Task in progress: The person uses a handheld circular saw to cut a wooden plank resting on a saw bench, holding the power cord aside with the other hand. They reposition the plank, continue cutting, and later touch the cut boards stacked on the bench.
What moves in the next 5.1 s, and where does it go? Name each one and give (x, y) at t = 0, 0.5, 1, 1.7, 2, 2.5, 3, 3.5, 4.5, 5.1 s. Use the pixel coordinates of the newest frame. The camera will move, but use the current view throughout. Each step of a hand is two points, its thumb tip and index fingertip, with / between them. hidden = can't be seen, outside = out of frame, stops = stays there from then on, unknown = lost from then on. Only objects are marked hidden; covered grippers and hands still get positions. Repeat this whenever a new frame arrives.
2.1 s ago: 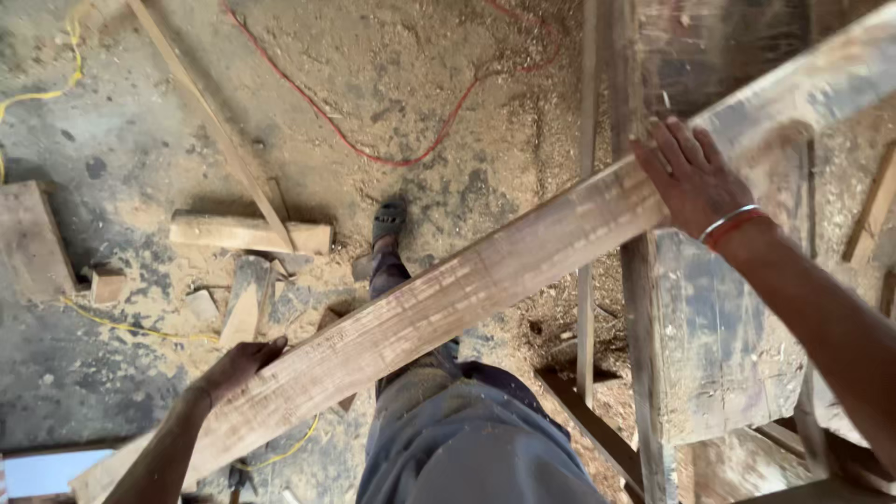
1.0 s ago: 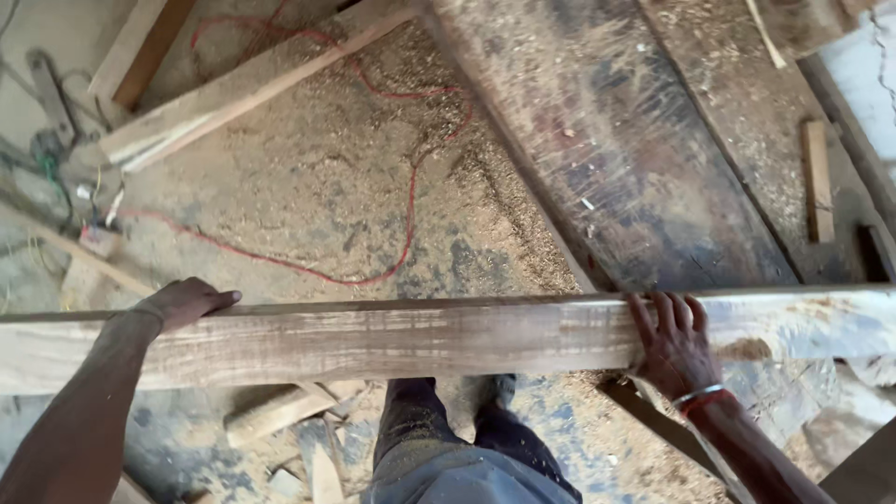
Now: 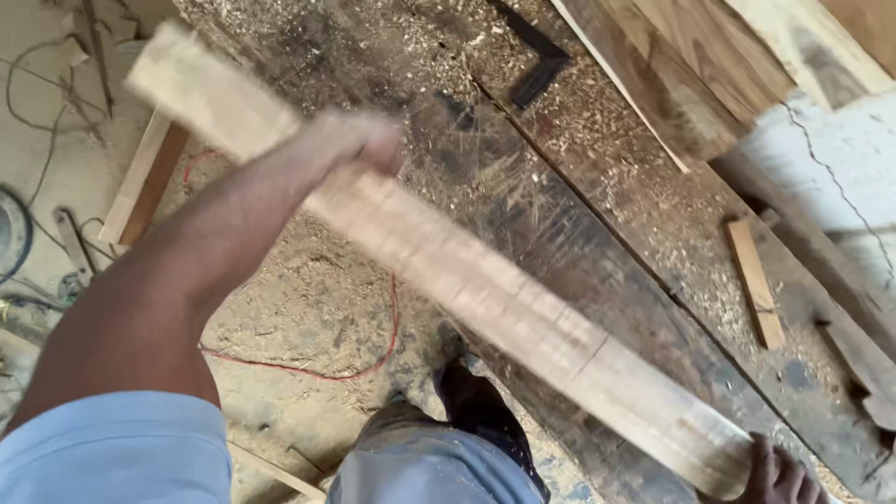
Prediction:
long pale wooden plank: (532, 329) (561, 282) (490, 245) (496, 232) (554, 297) (538, 319) (629, 396) (668, 384) hidden hidden
left hand: (407, 138)/(388, 144) (486, 187)/(474, 156) (368, 65)/(366, 49) (537, 301)/(562, 265) (665, 413)/(686, 368) (681, 444)/(678, 423) outside/(714, 474) outside outside outside
right hand: (700, 471)/(754, 420) (700, 469)/(758, 403) (571, 390)/(631, 326) (792, 482)/(835, 477) outside outside outside (797, 486)/(824, 445) outside outside

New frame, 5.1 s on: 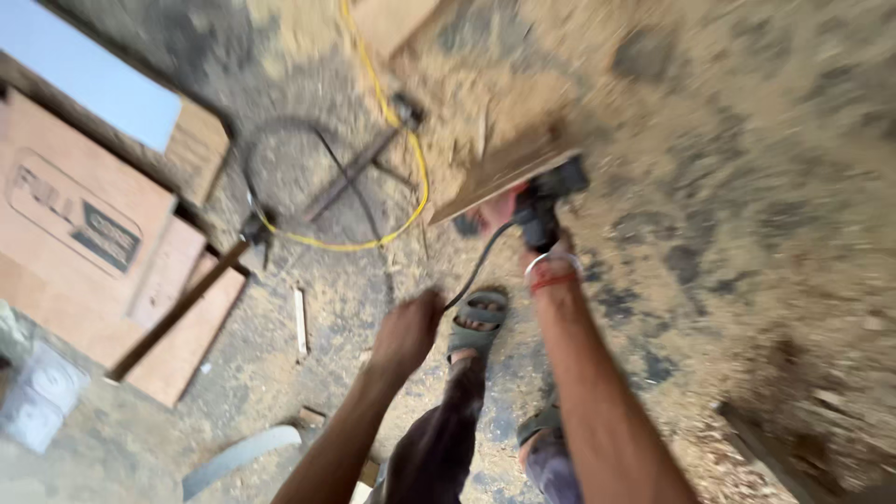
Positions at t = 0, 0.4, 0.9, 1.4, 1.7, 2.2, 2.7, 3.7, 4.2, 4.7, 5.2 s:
black and red circular saw: (518, 189) outside hidden hidden hidden hidden hidden hidden hidden hidden hidden
left hand: (438, 308)/(436, 310) outside outside outside outside outside outside outside outside outside outside
right hand: (563, 199)/(554, 194) outside/(811, 485) unknown

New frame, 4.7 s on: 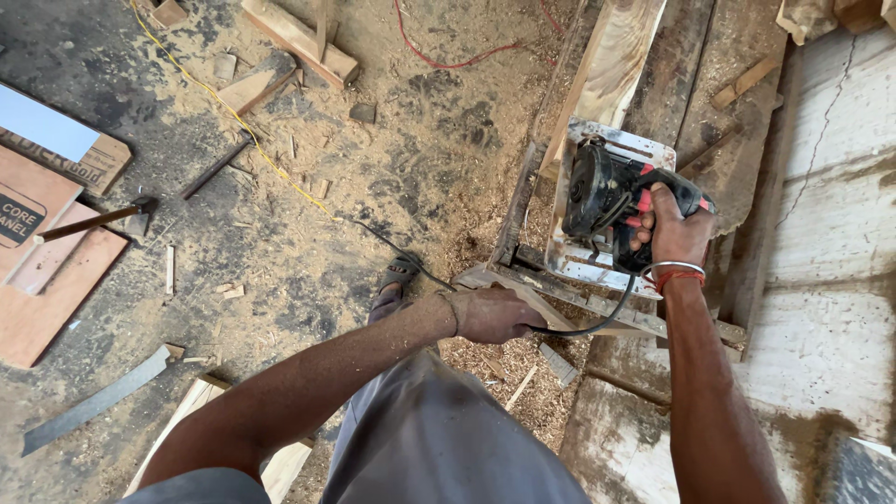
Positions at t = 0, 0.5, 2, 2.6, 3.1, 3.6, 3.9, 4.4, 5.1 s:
black and red circular saw: (620, 202) (620, 200) (622, 187) (622, 185) (622, 178) (624, 173) (625, 169) stops
black power cord: (535, 329) (535, 328) (532, 318) (531, 314) (532, 311) (535, 309) (536, 308) stops
left hand: (523, 335)/(534, 332) (524, 333)/(535, 330) (522, 325)/(540, 322) (524, 321)/(540, 318) (526, 317)/(540, 315) (525, 314)/(545, 312) (527, 314)/(542, 312) (530, 312)/(548, 306) (531, 309)/(549, 303)
right hand: (657, 185)/(650, 206) (657, 183)/(650, 205) (660, 171)/(653, 187) (661, 165)/(651, 185) (662, 159)/(652, 171) (666, 155)/(661, 176) (666, 152)/(663, 175) (668, 147)/(666, 173) (669, 143)/(668, 168)

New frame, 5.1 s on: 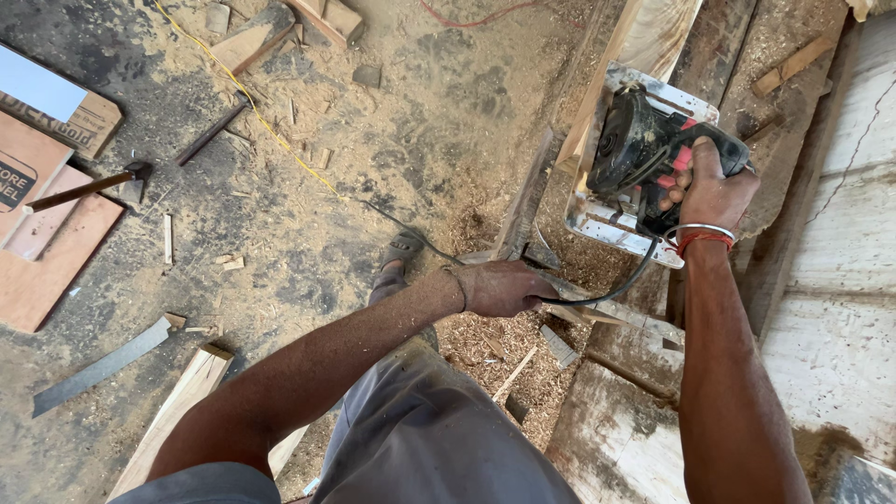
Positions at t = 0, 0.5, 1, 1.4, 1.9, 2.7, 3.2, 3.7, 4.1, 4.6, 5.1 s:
black and red circular saw: (652, 157) (653, 155) (653, 155) (652, 157) (652, 159) (652, 162) (656, 176) (652, 176) (632, 245) (648, 294) (624, 239)
black power cord: (545, 300) (545, 299) (543, 298) (542, 298) (540, 296) (531, 308) (531, 335) (531, 313) (516, 346) (492, 372) (490, 329)
left hand: (537, 308)/(555, 302) (537, 307)/(553, 302) (536, 306)/(553, 301) (534, 306)/(551, 300) (533, 304)/(548, 300) (524, 313)/(547, 310) (519, 339)/(540, 341) (522, 315)/(539, 320) (504, 346)/(515, 352) (479, 375)/(497, 377) (481, 329)/(496, 337)
right hand: (701, 139)/(697, 167) (708, 134)/(695, 169) (707, 134)/(694, 167) (704, 135)/(693, 169) (705, 136)/(696, 166) (703, 148)/(693, 178) (703, 178)/(688, 204) (704, 175)/(691, 198) (688, 236)/(676, 250) (702, 285)/(686, 299) (667, 239)/(658, 244)

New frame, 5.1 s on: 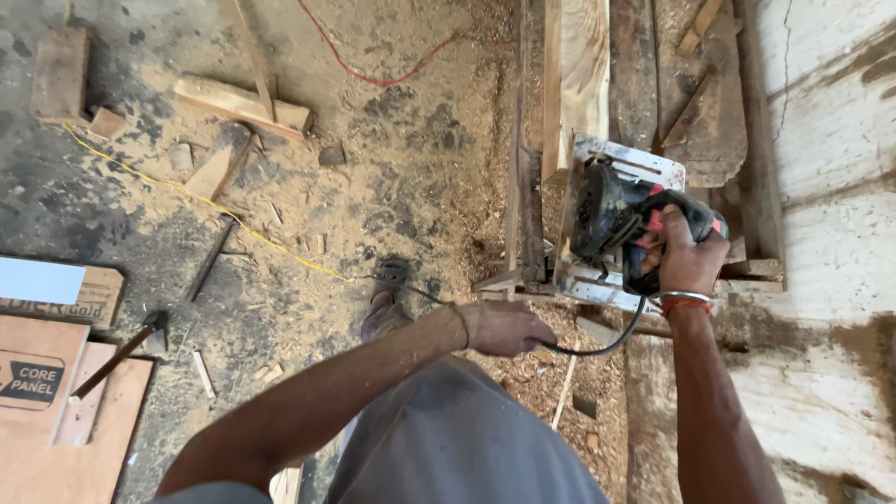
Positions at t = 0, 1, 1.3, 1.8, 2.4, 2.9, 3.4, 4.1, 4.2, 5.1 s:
black and red circular saw: (630, 221) (636, 211) (637, 207) (635, 202) (635, 201) (635, 200) (636, 198) (636, 191) (635, 189) (636, 182)
black power cord: (543, 344) (551, 334) (550, 331) (548, 330) (547, 329) (546, 330) (547, 329) (547, 323) stops
left hand: (535, 348)/(551, 350) (545, 339)/(557, 336) (543, 338)/(555, 334) (540, 336)/(557, 333) (539, 332)/(549, 333) (537, 331)/(550, 332) (539, 331)/(551, 329) (541, 330)/(555, 327) (540, 329)/(556, 326) (541, 323)/(558, 320)
right hand: (668, 208)/(661, 216) (677, 191)/(670, 217) (677, 186)/(670, 211) (677, 185)/(670, 206) (677, 186)/(673, 207) (675, 184)/(670, 205) (678, 182)/(672, 204) (677, 175)/(670, 198) (678, 173)/(671, 195) (677, 164)/(674, 188)

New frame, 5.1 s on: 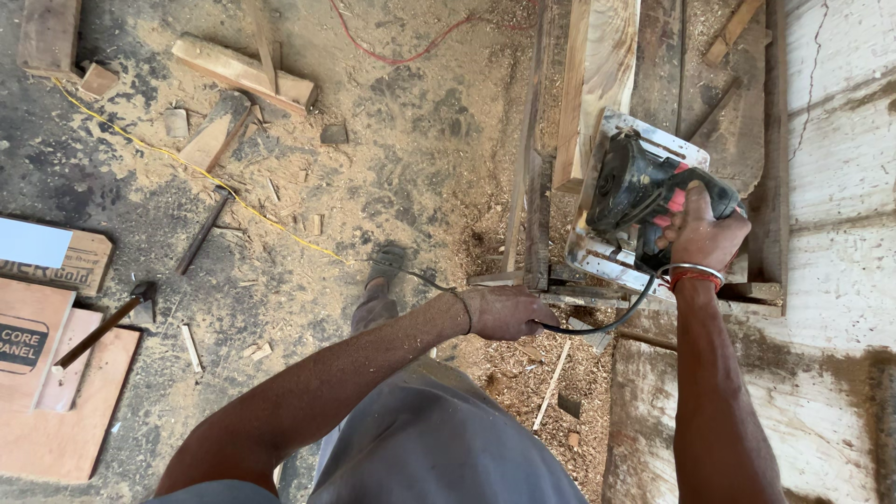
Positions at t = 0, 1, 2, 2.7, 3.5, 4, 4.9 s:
black and red circular saw: (648, 196) (649, 190) (652, 181) stops
right hand: (693, 182)/(687, 206) (696, 175)/(687, 197) (698, 165)/(692, 186) (698, 162)/(693, 184) (705, 152)/(692, 184) (701, 150)/(689, 181) (700, 150)/(697, 178)

